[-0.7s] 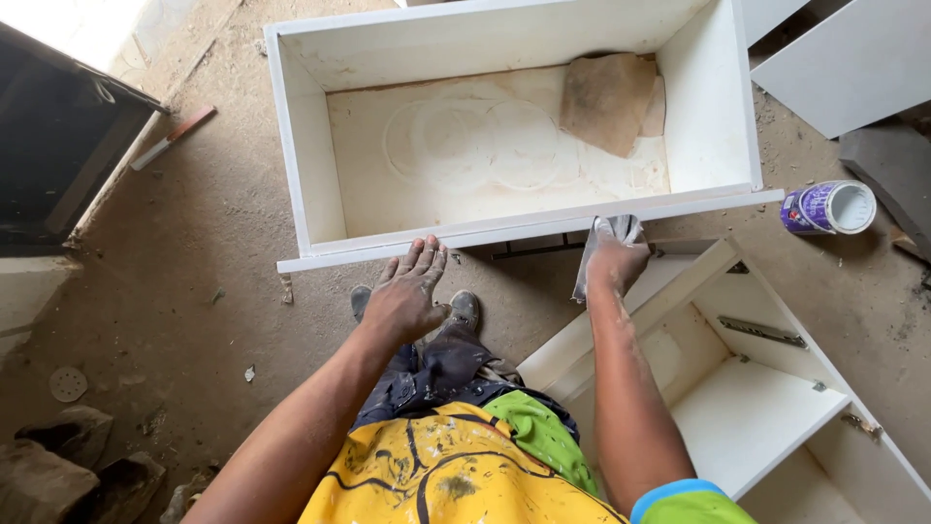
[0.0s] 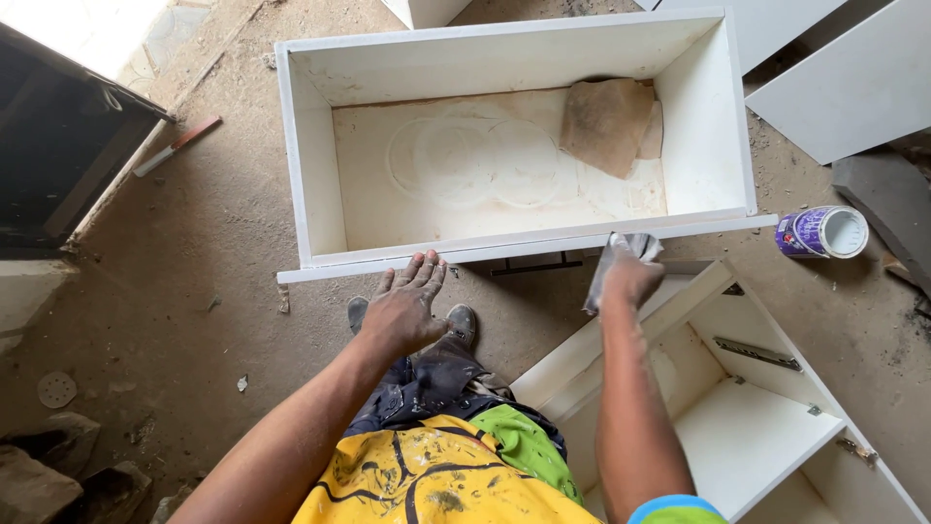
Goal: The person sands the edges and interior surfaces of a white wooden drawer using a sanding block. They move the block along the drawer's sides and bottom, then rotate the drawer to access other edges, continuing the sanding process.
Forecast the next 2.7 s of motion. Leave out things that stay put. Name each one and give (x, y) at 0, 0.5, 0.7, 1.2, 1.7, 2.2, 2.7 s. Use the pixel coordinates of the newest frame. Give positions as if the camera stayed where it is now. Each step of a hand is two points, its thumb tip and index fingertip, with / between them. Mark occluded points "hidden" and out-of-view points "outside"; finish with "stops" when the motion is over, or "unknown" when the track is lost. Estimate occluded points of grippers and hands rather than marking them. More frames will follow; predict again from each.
gray sandpaper sanding block: (618, 262) (616, 261) (499, 271) (633, 235) (336, 326) (302, 330) (340, 293)
left hand: (455, 321)/(442, 263) (451, 317)/(441, 262) (439, 322)/(439, 266) (332, 318)/(302, 276) (280, 283)/(283, 272) (308, 344)/(312, 339) (341, 313)/(353, 306)
right hand: (596, 240)/(631, 249) (607, 245)/(633, 258) (489, 257)/(510, 257) (621, 242)/(632, 239) (341, 311)/(350, 309) (314, 304)/(339, 274) (348, 277)/(350, 250)

